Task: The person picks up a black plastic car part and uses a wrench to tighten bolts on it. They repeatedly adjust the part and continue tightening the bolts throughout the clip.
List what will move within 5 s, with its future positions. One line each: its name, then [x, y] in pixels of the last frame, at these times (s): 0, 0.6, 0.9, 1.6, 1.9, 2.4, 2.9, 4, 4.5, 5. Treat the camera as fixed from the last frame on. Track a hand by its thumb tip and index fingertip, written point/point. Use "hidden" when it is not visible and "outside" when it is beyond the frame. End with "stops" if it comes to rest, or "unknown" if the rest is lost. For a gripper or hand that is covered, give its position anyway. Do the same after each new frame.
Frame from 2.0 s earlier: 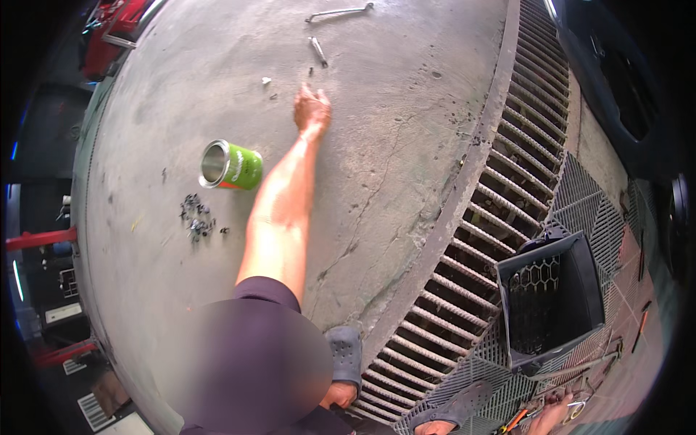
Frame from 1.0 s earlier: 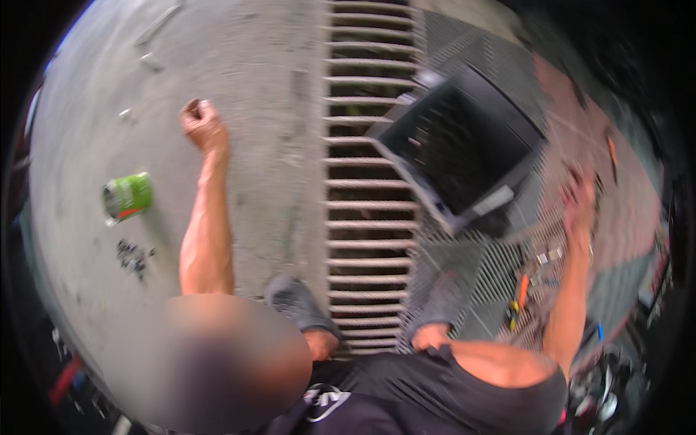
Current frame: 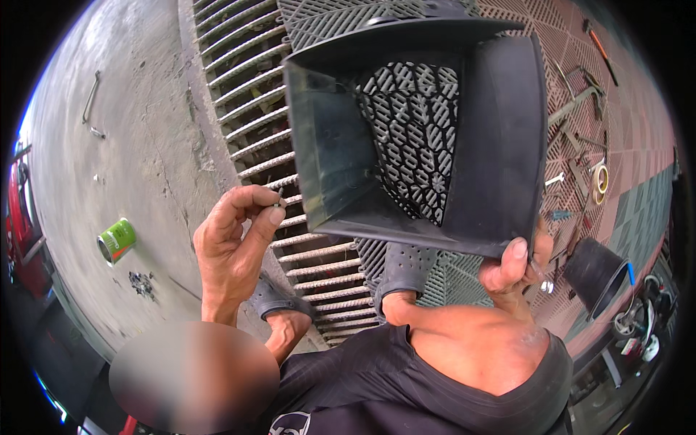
black plastic air duct with honeycomb grille: [415, 139] [372, 143] [361, 123] [365, 116] [369, 115] [373, 117] [375, 110] [383, 125] [374, 117] [403, 181]
small silver combination wrench: [536, 271] [491, 219] [489, 199] [510, 168] [508, 158] [513, 161] [517, 143] [468, 209] stops
left hand: [278, 213]/[272, 196] [337, 195]/[354, 184] [332, 195]/[346, 189] [342, 192]/[343, 195] [348, 189]/[350, 189] [350, 203]/[349, 203] [346, 181]/[355, 176] [319, 180]/[356, 192] [346, 163]/[369, 173] [385, 201]/[402, 169]
right hand: [516, 239]/[513, 203] [450, 192]/[457, 176] [448, 178]/[451, 158] [473, 173]/[456, 134] [475, 159]/[456, 133] [478, 160]/[460, 138] [495, 145]/[482, 123] [427, 110]/[419, 88] [379, 179]/[390, 167] [414, 189]/[405, 168]

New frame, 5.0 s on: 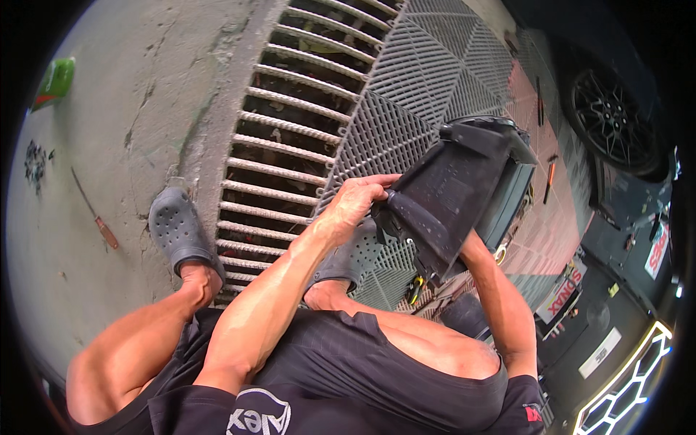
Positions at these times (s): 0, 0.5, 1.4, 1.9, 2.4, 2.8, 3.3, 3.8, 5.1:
black plastic air duct with honeycomb grille: [455, 196] [479, 230] [509, 234] [507, 236] [491, 206] [505, 206] [504, 221] [497, 222] [461, 206]
left hand: [384, 197]/[400, 179] [427, 234]/[420, 209] [450, 252]/[483, 223] [467, 264]/[490, 245] [464, 239]/[488, 220] [457, 232]/[483, 208] [449, 229]/[474, 201] [446, 223]/[469, 197] [388, 159]/[391, 155]
right hand: [416, 200]/[411, 181] [450, 245]/[447, 227] [471, 246]/[468, 230] [475, 246]/[474, 231] [445, 188]/[442, 175] [445, 186]/[442, 172] [454, 202]/[451, 189] [457, 214]/[453, 200] [439, 214]/[429, 198]

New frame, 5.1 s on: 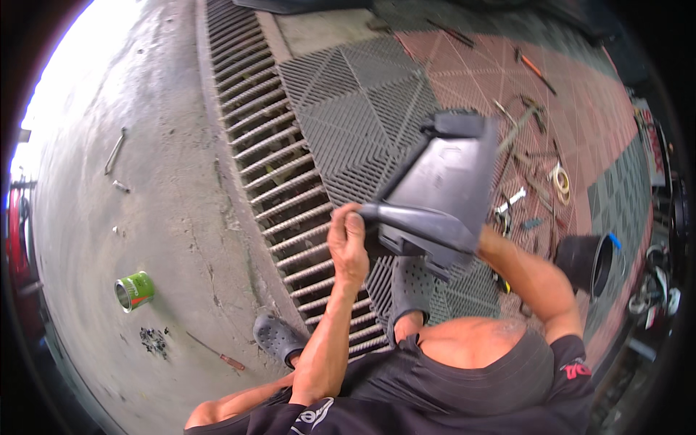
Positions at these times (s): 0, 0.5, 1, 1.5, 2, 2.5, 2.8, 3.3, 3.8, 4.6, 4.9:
black plastic air duct with honeycomb grille: [435, 196] [427, 209] [431, 204] [388, 199] [361, 197] [390, 213] [363, 199] [391, 201] [397, 204] [392, 201] [401, 201]
small silver combination wrench: hidden hidden hidden hidden [451, 229] [468, 228] [479, 227] [472, 183] [424, 192] [414, 188] [395, 204]
left hand: [353, 216]/[358, 209] [363, 232]/[369, 225] [345, 222]/[354, 214] [323, 216]/[334, 213] [313, 219]/[324, 216] [311, 214]/[326, 209] [304, 215]/[319, 212] [324, 208]/[343, 218] [327, 218]/[342, 222] [326, 218]/[340, 223] [331, 218]/[345, 219]
right hand: [418, 219]/[404, 214] [393, 228]/[388, 220] [378, 230]/[367, 215] [502, 146]/[489, 138] [447, 237]/[451, 229] [454, 244]/[457, 237] [475, 236]/[471, 230] [467, 204]/[453, 179] [432, 226]/[412, 197] [418, 202]/[406, 178] [397, 204]/[396, 209]

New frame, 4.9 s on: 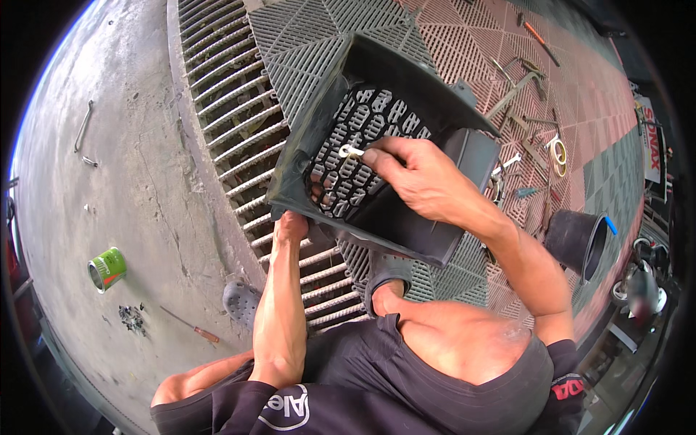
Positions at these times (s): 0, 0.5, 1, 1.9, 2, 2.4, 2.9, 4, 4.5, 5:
black plastic air duct with honeycomb grille: [378, 154] [400, 160] [401, 158] [401, 157] [399, 154] [400, 153] [402, 153] [405, 164] [401, 158] [408, 165]
small silver combination wrench: [364, 154] [335, 172] [331, 181] [337, 173] [334, 173] [330, 173] [332, 177] [335, 185] [325, 190] [338, 184]
right hand: [371, 156]/[370, 162] [336, 169]/[345, 180] [330, 180]/[334, 208] [342, 172]/[346, 180] [341, 171]/[344, 180] [336, 182]/[346, 187] [333, 180]/[334, 195] [350, 202]/[347, 198] [331, 199]/[331, 203] [348, 195]/[349, 198]

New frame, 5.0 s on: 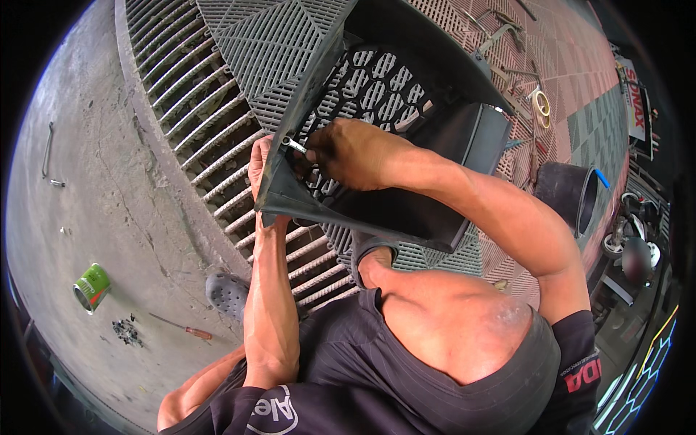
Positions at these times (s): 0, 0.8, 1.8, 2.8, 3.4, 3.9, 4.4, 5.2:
black plastic air duct with honeycomb grille: [381, 122] [371, 115] [366, 111] [374, 112] [370, 109] [369, 113] [364, 111] [360, 109]
small silver combination wrench: [303, 150] [333, 134] [299, 137] [296, 157] [303, 152] [296, 147] [297, 146] [298, 157]
left hand: [264, 144]/[280, 143] [265, 144]/[282, 139] [271, 150]/[284, 141] [277, 150]/[280, 139] [249, 148]/[271, 138] [263, 146]/[275, 139] [267, 158]/[282, 147] [277, 158]/[278, 150]
right hand: [316, 160]/[319, 165] [315, 148]/[322, 141] [318, 136]/[318, 137] [305, 165]/[311, 172] [308, 161]/[319, 170] [300, 152]/[307, 169] [306, 149]/[320, 163] [310, 165]/[320, 174]

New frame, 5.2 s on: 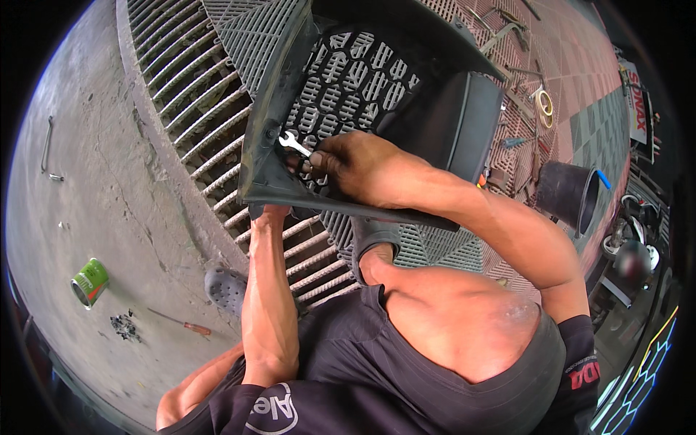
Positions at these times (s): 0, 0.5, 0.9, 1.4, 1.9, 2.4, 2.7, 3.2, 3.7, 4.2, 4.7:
black plastic air duct with honeycomb grille: [365, 103] [376, 107] [380, 105] [374, 115] [372, 111] [373, 112] [369, 106] [377, 113] [381, 115] [369, 110] [377, 115]
small silver combination wrench: [302, 150] [303, 135] [303, 145] [294, 151] [303, 140] [301, 130] [296, 139] [311, 143] [309, 136] [291, 149] [305, 137]
left hand: [280, 151]/[282, 143] [254, 138]/[280, 134] [258, 138]/[275, 135] [279, 150]/[287, 142] [269, 142]/[283, 137] [271, 137]/[282, 132] [272, 140]/[287, 140] [259, 135]/[276, 131] [266, 137]/[283, 133] [262, 151]/[276, 146] [262, 134]/[279, 130]
right hand: [315, 158]/[324, 168] [329, 147]/[332, 147] [311, 151]/[316, 165] [305, 160]/[312, 174] [325, 144]/[326, 145] [329, 133]/[332, 130] [313, 152]/[321, 154] [339, 155]/[336, 157] [328, 142]/[337, 145] [310, 160]/[311, 159] [318, 149]/[340, 148]

